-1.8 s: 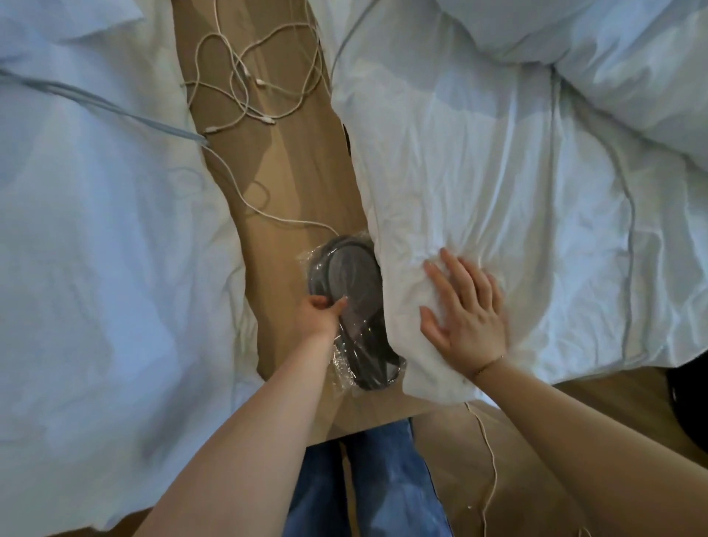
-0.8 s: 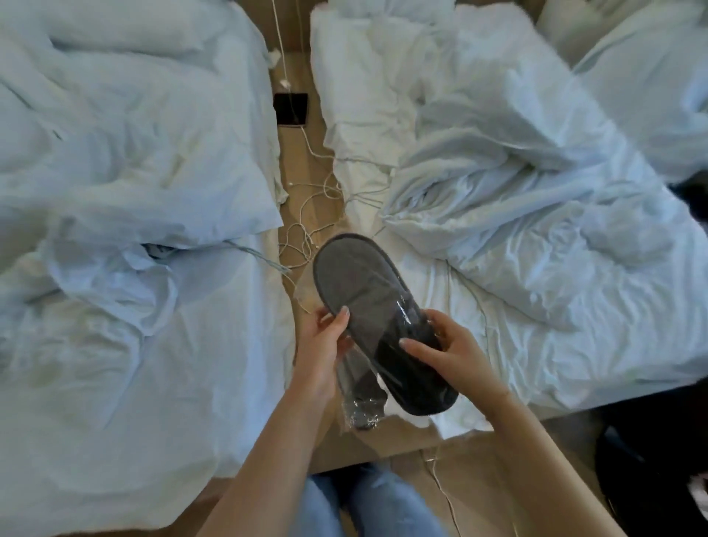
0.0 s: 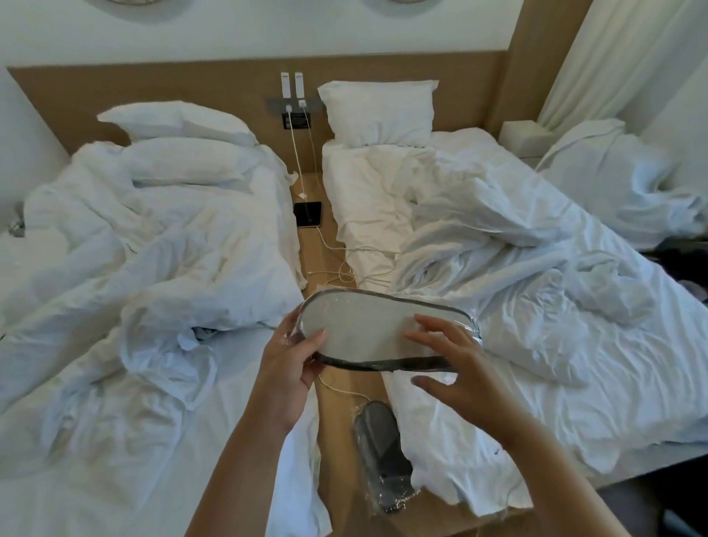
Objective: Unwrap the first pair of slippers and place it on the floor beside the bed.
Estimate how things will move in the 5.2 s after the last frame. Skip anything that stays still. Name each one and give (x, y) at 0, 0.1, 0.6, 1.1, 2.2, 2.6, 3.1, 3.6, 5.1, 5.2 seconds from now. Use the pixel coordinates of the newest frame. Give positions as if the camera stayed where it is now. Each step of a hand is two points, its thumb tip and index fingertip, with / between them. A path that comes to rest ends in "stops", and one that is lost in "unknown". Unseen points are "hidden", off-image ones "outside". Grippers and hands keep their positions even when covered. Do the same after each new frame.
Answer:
grey slipper: (387, 331) (390, 331) (409, 340) (418, 354) (435, 402) (428, 415) (431, 421) (429, 414) (424, 369) (424, 368)
grey slipper: (387, 331) (390, 331) (409, 340) (418, 354) (435, 402) (428, 415) (431, 421) (429, 414) (424, 369) (424, 368)
clear plastic wrapper: (387, 331) (390, 330) (411, 340) (420, 356) (437, 409) (431, 426) (433, 432) (431, 425) (429, 373) (428, 372)
left hand: (325, 331)/(318, 306) (328, 333)/(320, 303) (347, 325)/(337, 287) (367, 305)/(365, 280) (403, 336)/(392, 319) (380, 325)/(377, 327) (386, 336)/(380, 346) (371, 336)/(360, 324) (363, 318)/(374, 318) (375, 327)/(383, 318)
right hand: (411, 379)/(403, 334) (416, 353)/(415, 309) (406, 314)/(406, 307) (402, 308)/(399, 307) (408, 338)/(399, 340) (404, 352)/(397, 357) (407, 359)/(401, 363) (417, 359)/(406, 357) (436, 354)/(428, 338) (436, 354)/(428, 339)

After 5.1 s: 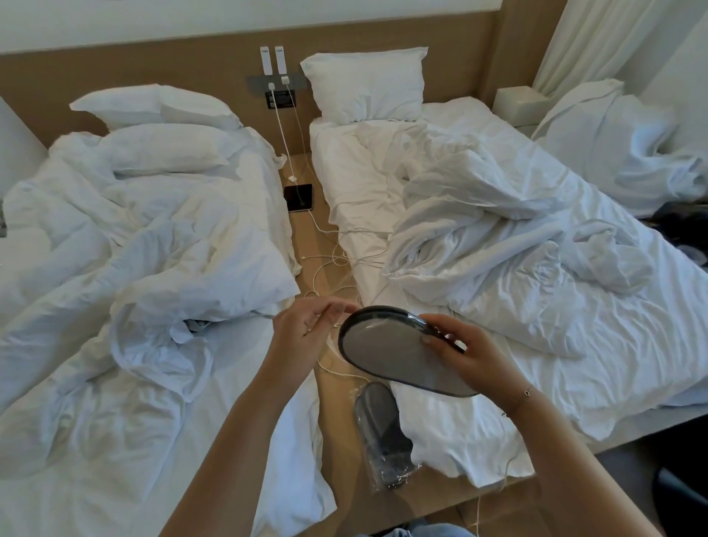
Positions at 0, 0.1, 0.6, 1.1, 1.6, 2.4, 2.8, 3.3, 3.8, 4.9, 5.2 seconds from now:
grey slipper: (412, 354) (411, 354) (401, 360) (329, 314) (290, 355) (294, 372) (300, 360) (369, 337) (397, 309) (338, 322) (342, 337)
grey slipper: (412, 354) (411, 354) (401, 360) (329, 314) (290, 355) (294, 371) (299, 358) (370, 333) (397, 305) (438, 308) (434, 327)
clear plastic wrapper: (416, 359) (415, 358) (416, 372) (435, 374) (371, 390) (345, 427) (337, 418) stops
left hand: (344, 306)/(357, 305) (357, 315)/(366, 304) (332, 305)/(338, 305) (260, 292)/(260, 292) (264, 347)/(263, 346) (290, 380)/(289, 371) (294, 369)/(293, 358) (371, 371)/(371, 351) (355, 307)/(371, 311) (306, 316)/(314, 318) (320, 328)/(323, 335)
right hand: (424, 338)/(415, 323) (424, 338)/(414, 323) (413, 352)/(406, 330) (454, 356)/(451, 356) (411, 366)/(409, 368) (356, 408)/(355, 409) (351, 391)/(350, 392) (370, 325)/(371, 334) (414, 308)/(408, 297) (456, 309)/(456, 296) (455, 327)/(447, 312)

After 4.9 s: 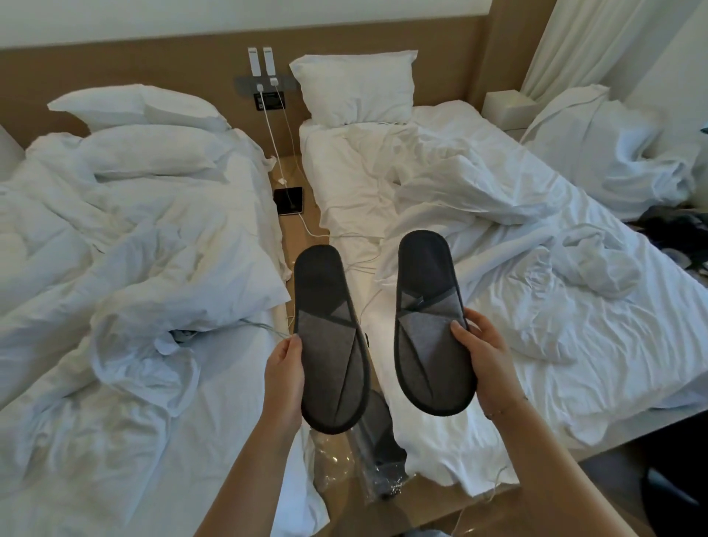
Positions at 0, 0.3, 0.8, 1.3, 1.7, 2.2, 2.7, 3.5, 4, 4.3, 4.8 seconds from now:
grey slipper: (330, 338) (334, 354) (347, 378) (187, 487) outside outside outside outside outside outside outside
grey slipper: (433, 322) (428, 342) (424, 361) (290, 442) outside outside outside outside outside outside outside
left hand: (296, 333)/(305, 333) (311, 346)/(314, 352) (323, 373)/(322, 376) (145, 486)/(160, 482) outside outside outside outside outside outside outside
right hand: (451, 324)/(451, 310) (451, 342)/(442, 326) (445, 356)/(435, 343) (311, 439)/(304, 418) outside outside outside outside outside outside outside

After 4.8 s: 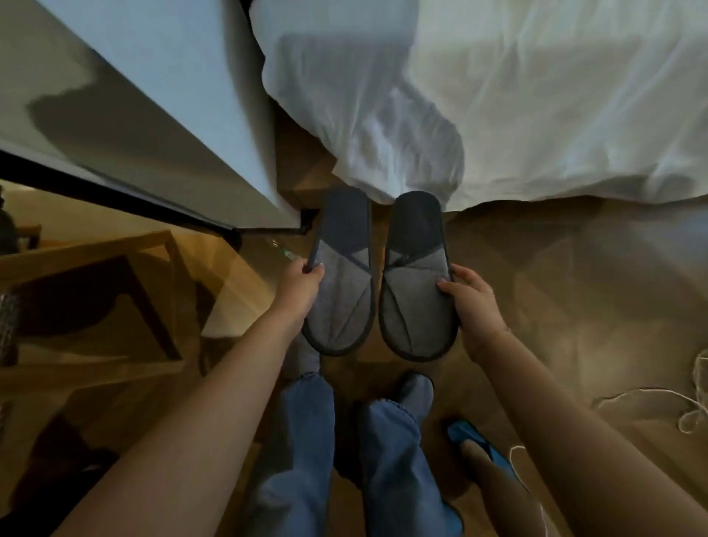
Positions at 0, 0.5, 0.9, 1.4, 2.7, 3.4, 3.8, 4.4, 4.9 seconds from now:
grey slipper: (342, 271) (332, 289) (334, 269) (325, 276) (326, 288) (327, 282) (355, 276) (383, 288) (358, 288)
grey slipper: (417, 276) (377, 285) (372, 262) (373, 266) (358, 283) (360, 281) (360, 281) (339, 284) (325, 287)
left hand: (323, 262)/(326, 267) (319, 285)/(321, 285) (327, 267)/(328, 270) (317, 276)/(310, 273) (331, 296)/(326, 272) (319, 287)/(310, 277) (344, 278)/(342, 270) (349, 301)/(348, 269) (335, 305)/(333, 273)
right hand: (439, 279)/(443, 265) (390, 285)/(395, 276) (382, 265)/(382, 257) (381, 271)/(391, 266) (357, 295)/(358, 268) (356, 283)/(353, 282) (363, 277)/(362, 268) (388, 288)/(390, 281) (362, 291)/(377, 266)

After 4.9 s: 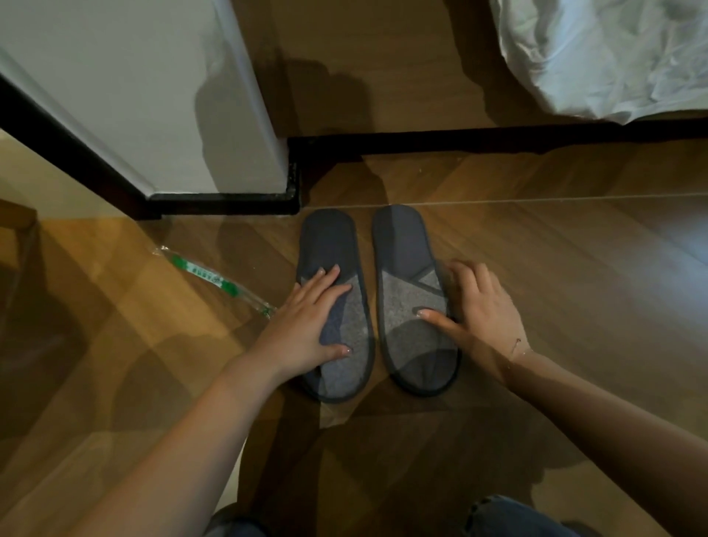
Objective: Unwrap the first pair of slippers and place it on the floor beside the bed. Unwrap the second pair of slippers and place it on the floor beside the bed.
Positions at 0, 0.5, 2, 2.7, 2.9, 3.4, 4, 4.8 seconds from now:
grey slipper: (414, 299) (405, 301) (429, 313) (429, 313) (429, 313) hidden hidden hidden
grey slipper: (334, 304) (334, 304) (354, 312) (354, 312) hidden hidden hidden hidden
right hand: (421, 309)/(446, 260) (399, 343)/(397, 284) unknown

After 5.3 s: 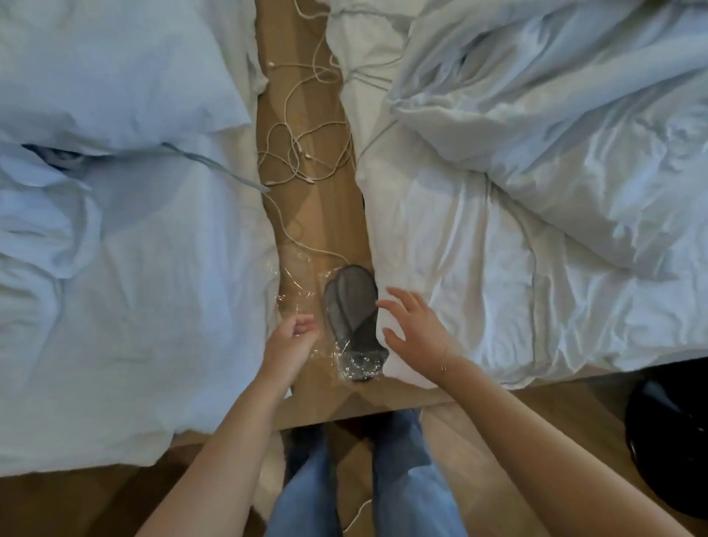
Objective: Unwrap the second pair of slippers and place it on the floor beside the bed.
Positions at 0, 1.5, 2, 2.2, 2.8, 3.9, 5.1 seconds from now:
pair of grey slippers in plastic wrap: (356, 322) (322, 281) hidden hidden hidden outside outside
left hand: (318, 327)/(317, 316) (302, 250)/(285, 254) unknown
right hand: (385, 325)/(380, 298) (390, 295)/(379, 281) unknown

